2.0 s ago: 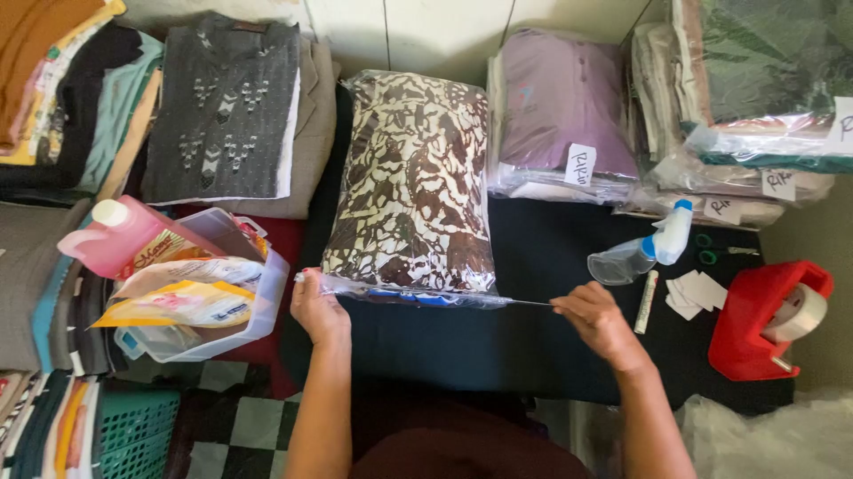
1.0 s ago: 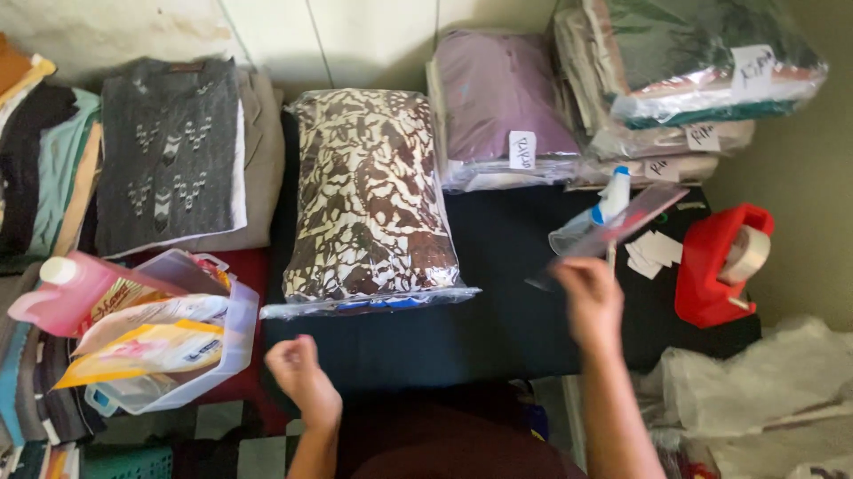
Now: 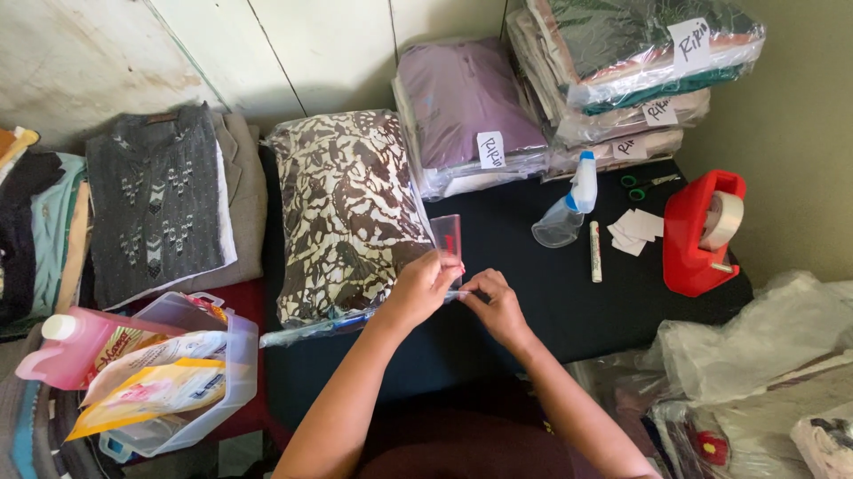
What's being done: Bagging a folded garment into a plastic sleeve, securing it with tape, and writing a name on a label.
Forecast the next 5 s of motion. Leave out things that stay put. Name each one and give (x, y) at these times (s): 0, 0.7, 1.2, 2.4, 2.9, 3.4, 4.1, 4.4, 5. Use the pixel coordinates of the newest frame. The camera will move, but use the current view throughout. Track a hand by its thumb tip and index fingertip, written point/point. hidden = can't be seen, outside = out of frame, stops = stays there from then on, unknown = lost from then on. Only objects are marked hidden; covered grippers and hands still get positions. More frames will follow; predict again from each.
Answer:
clear plastic ruler: (449, 250) (441, 249) (451, 244) (460, 259) (444, 247) (443, 246) (442, 238) (460, 234) (440, 230)
left hand: (460, 270)/(455, 267) (455, 273)/(454, 268) (461, 271)/(460, 267) (465, 276)/(462, 266) (445, 281)/(452, 251) (450, 272)/(455, 254) (448, 267)/(456, 251) (459, 268)/(466, 247) (453, 258)/(453, 246)

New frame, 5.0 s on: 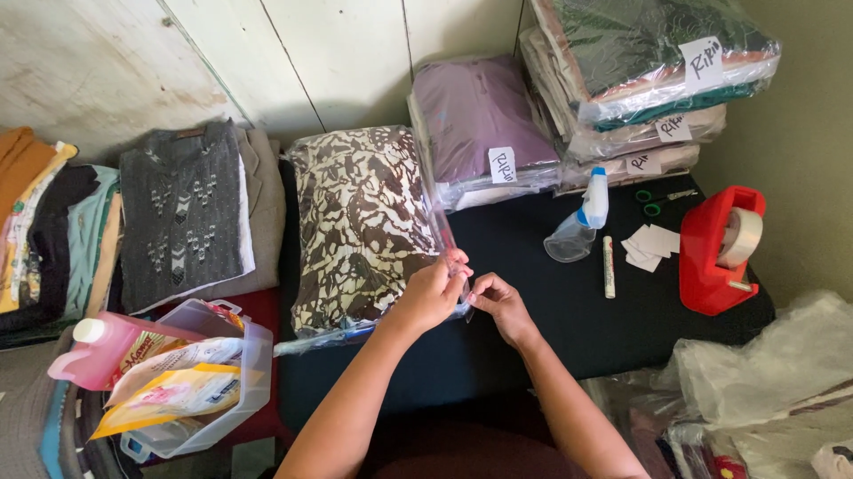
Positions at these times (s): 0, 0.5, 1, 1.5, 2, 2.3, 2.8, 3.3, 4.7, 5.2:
clear plastic ruler: (448, 243) (449, 238) (453, 241) (458, 259) (450, 259) (434, 251) (430, 250) (420, 246) (415, 237) (413, 238)
left hand: (460, 271)/(460, 260) (468, 272)/(461, 259) (475, 284)/(457, 268) (472, 289)/(451, 284) (460, 281)/(456, 276) (452, 271)/(444, 278) (449, 276)/(447, 264) (440, 269)/(439, 257) stops
right hand: (470, 298)/(476, 295) (469, 308)/(466, 299) (458, 314)/(461, 299) (460, 311)/(461, 304) (461, 300)/(459, 295) (458, 298)/(455, 295) (453, 297)/(454, 294) (559, 277)/(567, 275) (744, 289)/(739, 283) (734, 291)/(730, 287)

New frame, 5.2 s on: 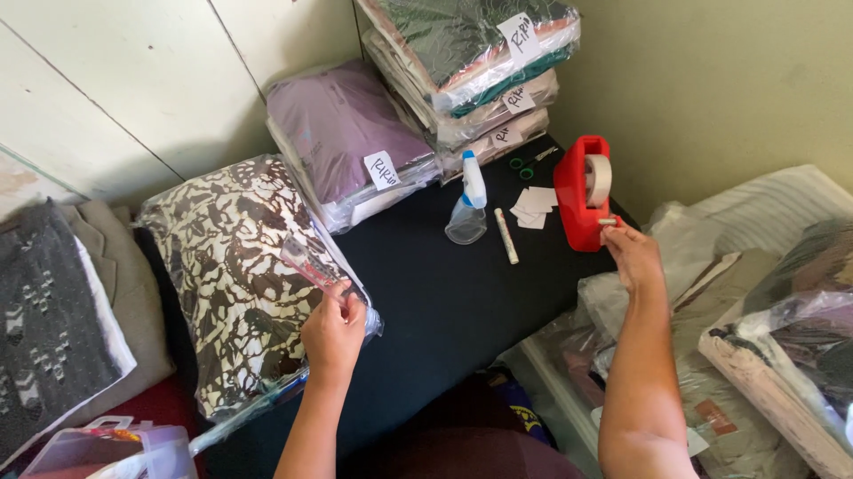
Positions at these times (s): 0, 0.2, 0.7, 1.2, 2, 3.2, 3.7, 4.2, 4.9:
brown patterned garment stack in plastic sleeve: (251, 279) (250, 280) (254, 275) (268, 261) (271, 254) (265, 263) (262, 265) (251, 273) (251, 283)
clear plastic ruler: (315, 269) (312, 268) (315, 265) (306, 266) (312, 261) (314, 263) (312, 261) (315, 237) (401, 262)
piece of clear tape: hidden hidden (612, 229) (400, 293) (364, 285) hidden hidden hidden hidden
left hand: (353, 296)/(345, 282) (352, 296)/(344, 283) (354, 295)/(348, 285) (351, 291)/(343, 278) (354, 287)/(346, 275) (353, 290)/(344, 276) (354, 290)/(345, 276) (351, 276)/(346, 265) (218, 336)/(234, 329)
right hand: (609, 228)/(606, 226) (607, 228)/(604, 232) (603, 232)/(605, 233) (410, 298)/(395, 274) (377, 301)/(371, 285) (374, 291)/(370, 286) (374, 290)/(371, 285) (364, 296)/(357, 285) (403, 253)/(402, 255)

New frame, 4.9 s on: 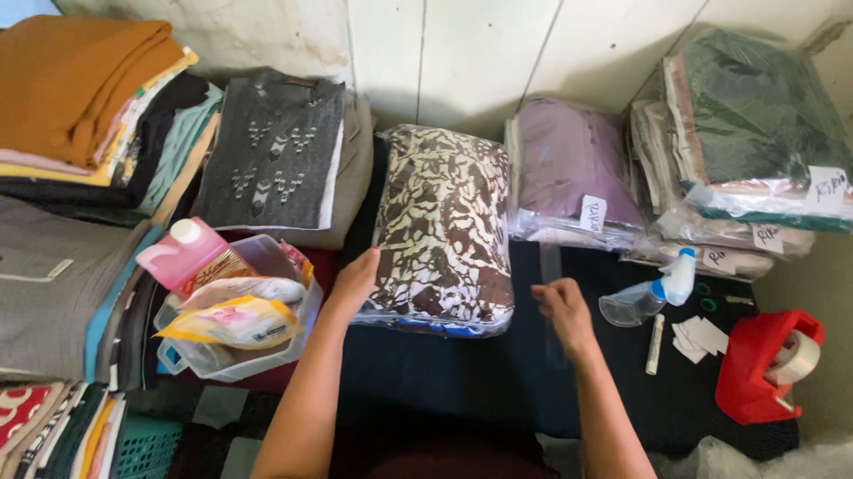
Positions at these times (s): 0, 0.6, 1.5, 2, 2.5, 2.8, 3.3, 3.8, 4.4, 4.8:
brown patterned garment stack in plastic sleeve: (437, 229) (428, 240) (432, 240) (422, 243) (427, 241) (428, 241) (425, 242) (424, 240) (430, 237) (438, 238)
clear plastic ruler: (553, 295) (570, 272) (561, 306) (560, 341) (560, 341) (560, 341) (560, 341) (560, 341) (560, 341) (586, 337)
left hand: (374, 250)/(379, 252) (397, 351)/(384, 325) (401, 359)/(399, 351) (398, 362)/(391, 340) (400, 355)/(397, 344) (404, 357)/(397, 344) (412, 360)/(404, 340) (408, 351)/(413, 347) stops
right hand: (550, 288)/(547, 289) (521, 290)/(534, 285) (536, 319)/(539, 309) (390, 354)/(393, 352) (428, 343)/(417, 337) (413, 350)/(414, 351) (383, 366)/(387, 356) (416, 364)/(409, 347) (398, 354)/(395, 347) (573, 360)/(599, 349)

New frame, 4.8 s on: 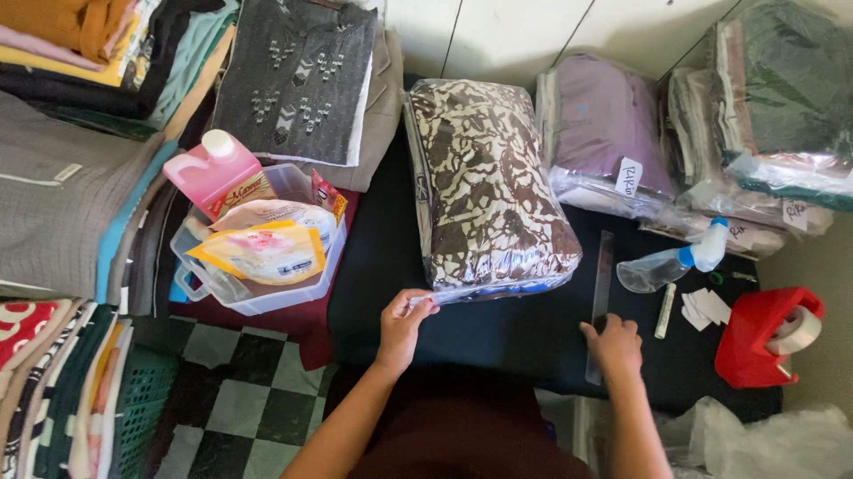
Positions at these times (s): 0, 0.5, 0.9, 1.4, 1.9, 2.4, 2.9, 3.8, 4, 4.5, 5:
clear plastic ruler: (600, 306) (656, 253) (447, 246) (447, 231) (451, 230) (438, 229) (429, 223) (397, 233) (405, 239) (412, 230) (412, 216)
left hand: (427, 301)/(432, 296) (420, 302)/(422, 297) (419, 305)/(413, 295) (414, 301)/(411, 295) (411, 295)/(411, 294) (414, 294)/(412, 293) (432, 311)/(425, 291) (439, 300)/(433, 297) (437, 298)/(434, 289) (438, 288)/(431, 280) (434, 276)/(431, 262)
right hand: (585, 327)/(610, 319) (589, 286)/(593, 282) (424, 272)/(418, 266) (422, 279)/(414, 274) (423, 280)/(417, 276) (419, 280)/(412, 266) (413, 284)/(418, 273) (423, 283)/(423, 273) (421, 285)/(426, 274) (426, 274)/(432, 265) (426, 259)/(426, 251)

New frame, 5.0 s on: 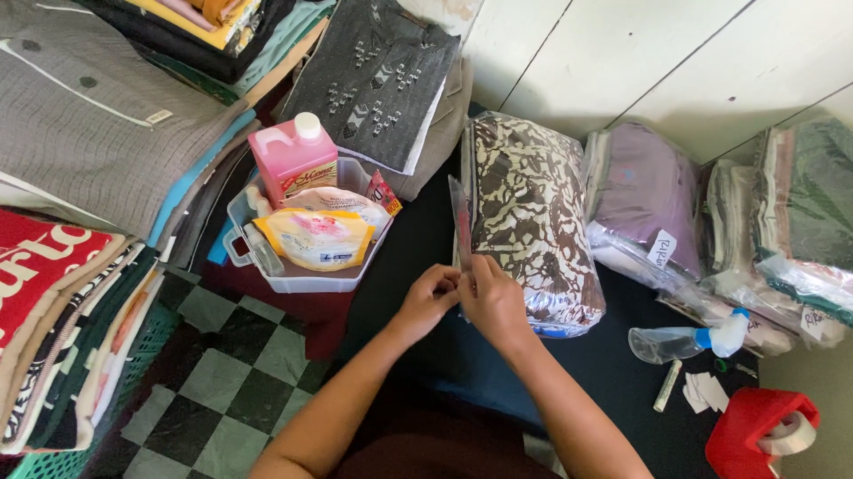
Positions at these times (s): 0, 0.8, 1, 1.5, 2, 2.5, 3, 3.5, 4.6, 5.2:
clear plastic ruler: (461, 233) (466, 224) (474, 231) (472, 236) (457, 236) (447, 230) (447, 230) (451, 232) (463, 234) (490, 246)
left hand: (461, 295)/(461, 281) (457, 288)/(459, 284) (460, 291)/(459, 285) (479, 305)/(484, 297) (483, 304)/(483, 298) (478, 299)/(479, 295) (480, 301)/(481, 297) (481, 302)/(483, 298) (486, 300)/(487, 295) (493, 302)/(496, 298)
right hand: (466, 275)/(468, 268) (534, 333)/(531, 329) (541, 333)/(546, 331) (559, 333)/(566, 331) (621, 376)/(630, 377) (804, 472)/(797, 475) (776, 457)/(765, 454) (773, 475)/(772, 470) outside/(751, 478) (488, 356)/(488, 347)

